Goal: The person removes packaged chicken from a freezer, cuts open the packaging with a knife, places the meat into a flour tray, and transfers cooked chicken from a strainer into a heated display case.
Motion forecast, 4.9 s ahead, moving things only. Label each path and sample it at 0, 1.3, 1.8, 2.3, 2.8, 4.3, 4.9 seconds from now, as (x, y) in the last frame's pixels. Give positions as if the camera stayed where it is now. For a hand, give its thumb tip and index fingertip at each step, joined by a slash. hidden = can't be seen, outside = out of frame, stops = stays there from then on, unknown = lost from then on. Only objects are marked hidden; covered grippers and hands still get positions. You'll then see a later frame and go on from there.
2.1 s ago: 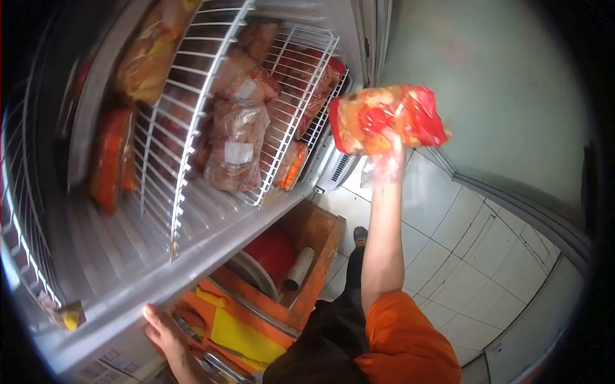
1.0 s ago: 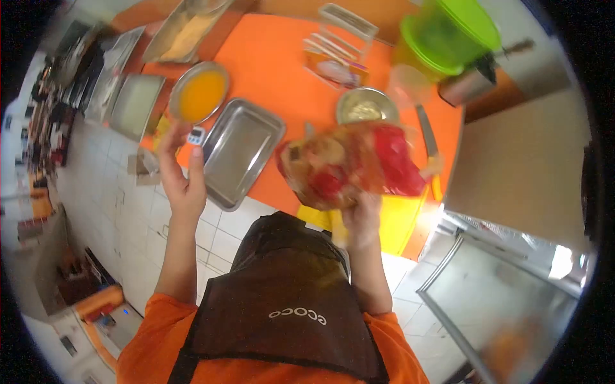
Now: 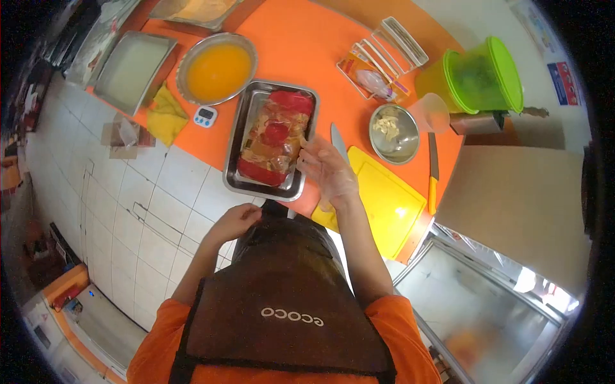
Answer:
plastic bag of raw chicken: (276, 137) (276, 137) (276, 137) (276, 137) (276, 137) (276, 137) (266, 148)
glass freezer door: (473, 317) (473, 317) (468, 320) (476, 323) (493, 290) (480, 283) (480, 283)
large yellow-handled knife: (339, 154) (339, 154) (339, 154) (339, 154) (339, 154) (341, 203) (329, 203)
left hand: (258, 214)/(261, 210) (404, 208)/(406, 211) (390, 226)/(386, 225) (398, 255)/(397, 258) (338, 260)/(342, 257) (298, 92)/(296, 92) (270, 94)/(271, 89)
right hand: (324, 149)/(316, 138) (406, 287)/(417, 273) (454, 371)/(457, 365) (456, 354)/(458, 345) (485, 292)/(488, 287) (324, 248)/(334, 245) (321, 263)/(331, 258)

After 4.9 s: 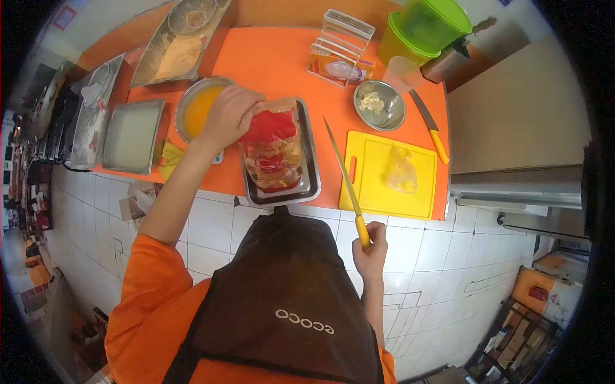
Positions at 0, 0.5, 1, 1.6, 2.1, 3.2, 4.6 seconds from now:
plastic bag of raw chicken: (272, 146) (270, 135) (273, 137) (262, 119) (268, 124) (258, 129) (296, 164)
large yellow-handled knife: (349, 187) (346, 204) (311, 193) (294, 185) (295, 182) (314, 76) (331, 155)
left hand: (259, 104)/(258, 100) (261, 110)/(257, 103) (261, 120)/(251, 103) (229, 130)/(223, 120) (243, 134)/(241, 122) (233, 146)/(230, 136) (230, 186)/(231, 178)
right hand: (361, 240)/(368, 231) (360, 250)/(367, 240) (342, 241)/(348, 227) (325, 233)/(321, 211) (321, 235)/(314, 214) (328, 117)/(330, 98) (326, 197)/(332, 185)

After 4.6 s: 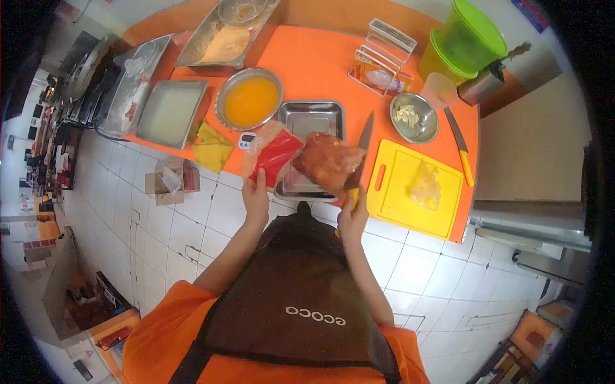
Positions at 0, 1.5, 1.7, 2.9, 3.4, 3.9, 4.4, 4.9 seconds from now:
large yellow-handled knife: (361, 158) (341, 196) (349, 198) (150, 195) (166, 167) (154, 177) (158, 184) (164, 180)
red and clear plastic wrapper: (273, 155) (166, 193) (167, 176) (167, 176) (167, 176) (157, 177) (160, 184) (172, 185)
left hand: (260, 170)/(262, 163) (150, 191)/(153, 197) (159, 197)/(160, 204) (197, 266)/(194, 267) (204, 297)/(207, 301) (169, 259)/(174, 263) (163, 255)/(167, 260) (158, 254)/(162, 258)
right hand: (351, 197)/(358, 186) (332, 188)/(348, 188) (343, 189)/(354, 191) (147, 196)/(144, 187) (165, 170)/(164, 166) (154, 182)/(153, 178) (157, 186)/(157, 182) (163, 180)/(164, 178)

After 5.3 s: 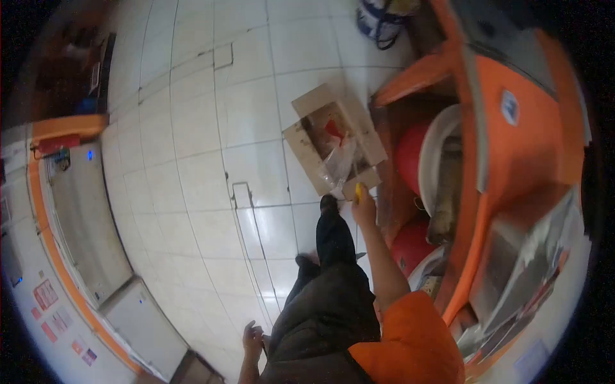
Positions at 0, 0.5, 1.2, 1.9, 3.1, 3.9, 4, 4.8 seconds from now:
large yellow-handled knife: (357, 179) (365, 343) outside outside stops
left hand: (260, 329)/(255, 323) (244, 324)/(240, 314) (346, 363)/(351, 359) outside outside outside outside outside
right hand: (355, 196)/(361, 183) (351, 382)/(367, 376) outside outside outside outside outside outside

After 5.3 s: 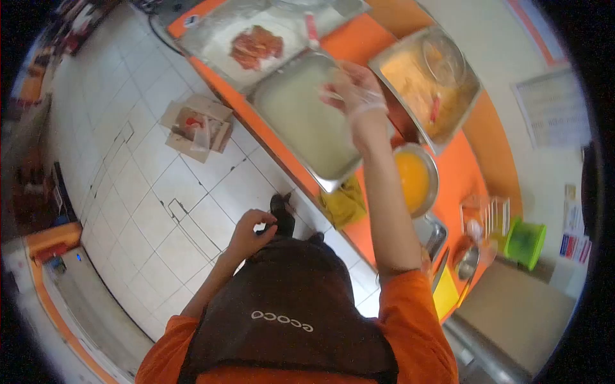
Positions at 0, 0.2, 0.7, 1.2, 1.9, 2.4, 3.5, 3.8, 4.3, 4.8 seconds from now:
plastic bag of raw chicken: (426, 261) (426, 261) (426, 261) (416, 270) (414, 268) (412, 257) (419, 246) (417, 246) stops
shallow steel tray: (429, 242) (429, 242) (429, 242) (429, 242) (413, 255) stops
raw chicken piece with yellow skin: hidden hidden hidden hidden hidden hidden hidden hidden (418, 280) (454, 284)
left hand: (274, 228)/(272, 220) (294, 229)/(294, 222) (381, 277)/(386, 268) (385, 281)/(385, 270) (383, 280)/(384, 270) (382, 279)/(384, 270) (382, 279)/(383, 269) (380, 277)/(380, 268) (382, 277)/(380, 269) (354, 270)/(351, 261)
right hand: (339, 76)/(340, 69) (459, 190)/(459, 183) (419, 298)/(419, 296) (434, 279)/(428, 275) (411, 289)/(418, 283) (400, 278)/(413, 272) (426, 246)/(430, 241) (415, 263)/(418, 252) (423, 294)/(425, 273) (453, 295)/(457, 270)

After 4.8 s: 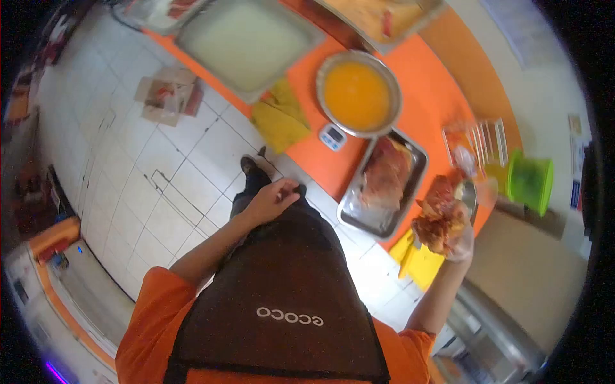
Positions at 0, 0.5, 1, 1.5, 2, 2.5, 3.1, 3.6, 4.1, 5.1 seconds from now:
raw chicken piece with yellow skin: (439, 217) outside (179, 8) stops
raw chicken piece: hidden hidden hidden hidden hidden hidden hidden (385, 217) (418, 218) (144, 2)
left hand: (297, 197)/(294, 186) (199, 220)/(197, 218) (192, 224)/(191, 223) (192, 193)/(192, 189) (236, 187)/(236, 181) (234, 213)/(233, 207) (235, 218)/(235, 213) (234, 221)/(233, 215) (223, 211)/(221, 207) (202, 220)/(200, 216)
right hand: (436, 226)/(438, 193) outside outside outside (374, 217)/(382, 201) (376, 181)/(394, 164) (378, 177)/(387, 161) (389, 223)/(391, 216) (421, 229)/(420, 217) outside

